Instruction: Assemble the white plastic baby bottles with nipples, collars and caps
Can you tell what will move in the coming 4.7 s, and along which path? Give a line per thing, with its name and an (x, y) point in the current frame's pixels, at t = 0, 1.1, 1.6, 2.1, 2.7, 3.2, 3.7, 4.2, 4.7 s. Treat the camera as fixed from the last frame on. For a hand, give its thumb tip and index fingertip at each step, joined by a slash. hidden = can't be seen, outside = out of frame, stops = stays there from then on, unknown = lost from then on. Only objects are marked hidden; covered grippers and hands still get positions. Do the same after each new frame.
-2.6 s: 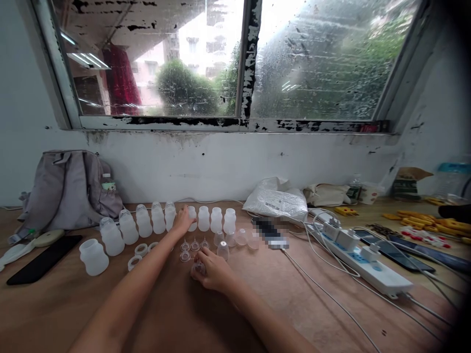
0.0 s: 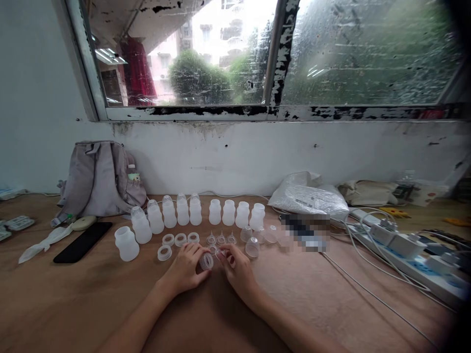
white plastic baby bottle: (195, 212) (195, 212) (195, 212) (195, 212) (201, 212) (219, 253) (227, 269) (238, 279) (209, 271)
white screw collar: (206, 261) hidden hidden hidden hidden (181, 253) stops
clear dome cap: (195, 198) (195, 198) (195, 198) (195, 198) (198, 199) (222, 242) (244, 264) (254, 266) (274, 235)
left hand: (209, 270)/(212, 254) (189, 251)/(194, 248) (184, 248)/(195, 240) (189, 239)/(196, 228) (205, 208)/(203, 200) (221, 255)/(225, 236) (224, 277)/(229, 258) (240, 297)/(242, 275) (214, 261)/(223, 255)
right hand: (222, 254)/(219, 251) (229, 251)/(229, 255) (230, 251)/(229, 254) (231, 252)/(229, 252) (235, 255)/(229, 247) (240, 251)/(236, 248) (238, 257)/(235, 256) (258, 250)/(264, 271) (270, 228)/(273, 236)

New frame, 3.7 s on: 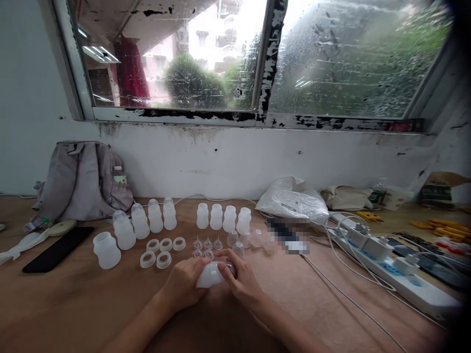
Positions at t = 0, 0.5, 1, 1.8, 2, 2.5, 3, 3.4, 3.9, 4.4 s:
white plastic baby bottle: (209, 276) (219, 286) (190, 278) (198, 264) (206, 277) (206, 315) (196, 303) (204, 301) (204, 299) (207, 288)
white screw collar: hidden hidden (196, 249) (206, 255) (213, 265) (223, 277) (212, 265) (219, 268) (223, 266) (223, 258)
clear silicone nipple: hidden hidden (199, 238) (214, 249) (217, 254) (228, 269) (217, 256) (223, 260) (229, 260) (227, 257)
clear dome cap: (227, 270) (236, 271) (258, 239) hidden hidden hidden hidden hidden hidden hidden
left hand: (207, 283)/(212, 264) (220, 304)/(224, 281) (195, 268)/(205, 261) (199, 271)/(199, 250) (208, 283)/(209, 263) (221, 317)/(228, 305) (202, 290)/(219, 291) (206, 271)/(221, 295) (208, 270)/(222, 286) (213, 271)/(215, 261)
right hand: (220, 263)/(218, 262) (239, 256)/(244, 277) (254, 232)/(257, 241) (227, 249)/(226, 256) (212, 266)/(218, 272) (216, 268)/(228, 284) (219, 262)/(218, 261) (226, 251)/(229, 263) (229, 250)/(224, 250) (229, 267)/(224, 253)

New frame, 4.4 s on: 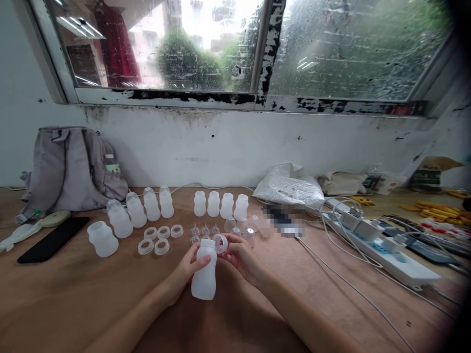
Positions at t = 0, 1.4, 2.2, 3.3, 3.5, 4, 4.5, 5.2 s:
white plastic baby bottle: (205, 272) (185, 208) (189, 205) stops
white screw collar: (220, 243) (213, 249) (208, 250) (184, 247) (181, 246) (177, 245) stops
clear silicone nipple: (224, 242) (221, 248) (209, 244) (213, 251) (213, 249) (216, 242) stops
left hand: (211, 256)/(212, 247) (187, 207)/(186, 198) (210, 254)/(210, 236) (185, 251)/(182, 249) (183, 250)/(179, 250) (181, 249)/(177, 245) (170, 253)/(167, 237) (178, 250)/(175, 248)
right hand: (227, 251)/(221, 239) (221, 254)/(214, 241) (213, 254)/(213, 251) (220, 251)/(216, 251) (217, 256)/(212, 257) (220, 252)/(216, 250) stops

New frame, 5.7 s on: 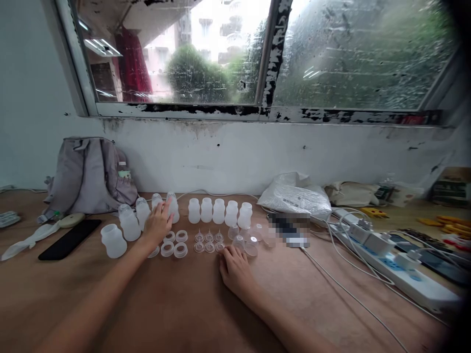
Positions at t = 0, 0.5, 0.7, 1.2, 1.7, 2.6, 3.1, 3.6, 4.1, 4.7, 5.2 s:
white plastic baby bottle: (173, 210) (177, 209) (185, 223) (213, 271) (204, 304) (201, 301) (201, 300) (203, 300) (201, 303) (205, 288) (205, 280)
white screw collar: hidden hidden hidden hidden (226, 278) (223, 273) (221, 271) (221, 270) (219, 270) (214, 258) (208, 252)
clear silicone nipple: hidden hidden hidden hidden hidden hidden hidden hidden (224, 260) (216, 249) (209, 241)
clear dome cap: (171, 197) (177, 201) (189, 212) (227, 265) (232, 271) (227, 265) (225, 263) (224, 261) (257, 218) (261, 241) (262, 243)
left hand: (172, 215)/(173, 201) (181, 206)/(177, 197) (192, 222)/(188, 206) (220, 281)/(221, 262) (222, 293)/(226, 299) (211, 259)/(225, 291) (212, 261)/(219, 298) (214, 265)/(223, 289) (211, 260)/(223, 289) (207, 255)/(221, 285) (212, 258)/(215, 262)
right hand: (225, 261)/(220, 258) (226, 258)/(220, 255) (225, 252)/(219, 248) (224, 255)/(226, 264) (237, 255)/(237, 273) (225, 245)/(235, 261) (225, 254)/(230, 263) (226, 254)/(226, 260) (263, 218)/(264, 210) (262, 242)/(262, 235) (276, 226)/(273, 224)

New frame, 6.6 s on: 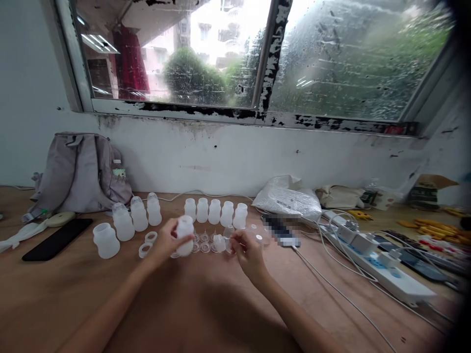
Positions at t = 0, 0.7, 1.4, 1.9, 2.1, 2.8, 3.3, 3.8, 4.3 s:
white plastic baby bottle: (185, 237) (179, 211) stops
white plastic baby bottle: (154, 212) (154, 212) (154, 212) (154, 212) (154, 212) (154, 212) (154, 212) (197, 256) (211, 275)
white screw collar: (219, 242) (218, 266) (203, 267) (178, 281) (153, 273) (139, 261) (139, 265) stops
clear silicone nipple: (227, 241) (221, 259) (206, 264) (200, 269) (202, 262) (195, 256) stops
clear dome cap: (152, 197) (152, 197) (152, 197) (152, 197) (152, 197) (152, 197) (152, 197) (194, 233) (220, 244)
left hand: (192, 234)/(187, 224) (184, 209)/(174, 198) (209, 277)/(210, 253) (179, 290)/(182, 269) (156, 278)/(156, 262) (147, 258)/(147, 243) (159, 200)/(157, 193) (197, 237)/(197, 226) (224, 274)/(219, 254)
right hand: (232, 239)/(232, 242) (217, 263)/(219, 259) (213, 267)/(205, 259) (210, 269)/(207, 270) (209, 260)/(205, 263) (198, 253)/(193, 249) (226, 254)/(221, 250) (225, 254)/(219, 251) (227, 245)/(223, 235)

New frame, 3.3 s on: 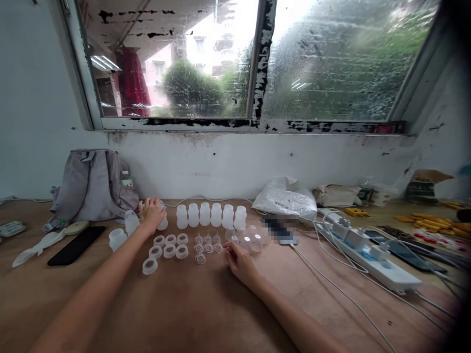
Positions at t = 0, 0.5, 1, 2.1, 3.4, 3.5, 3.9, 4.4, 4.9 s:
white plastic baby bottle: (161, 218) (202, 254) (215, 271) (207, 278) (210, 272) (210, 273) (209, 287) (204, 276) (208, 273)
clear dome cap: (159, 204) (198, 234) (221, 243) (225, 243) (264, 243) stops
left hand: (165, 207)/(163, 200) (201, 237)/(200, 227) (226, 269)/(221, 252) (212, 258)/(225, 264) (219, 262)/(218, 261) (222, 267)/(220, 258) (216, 270)/(225, 277) (207, 256)/(220, 263) (208, 257)/(221, 268)
right hand: (228, 252)/(223, 249) (226, 252)/(221, 249) (227, 243)/(224, 235) (229, 241)/(222, 237) (223, 236)/(225, 242) (209, 245)/(217, 253) (213, 246)/(218, 258) (226, 234)/(222, 242) (227, 232)/(224, 234)

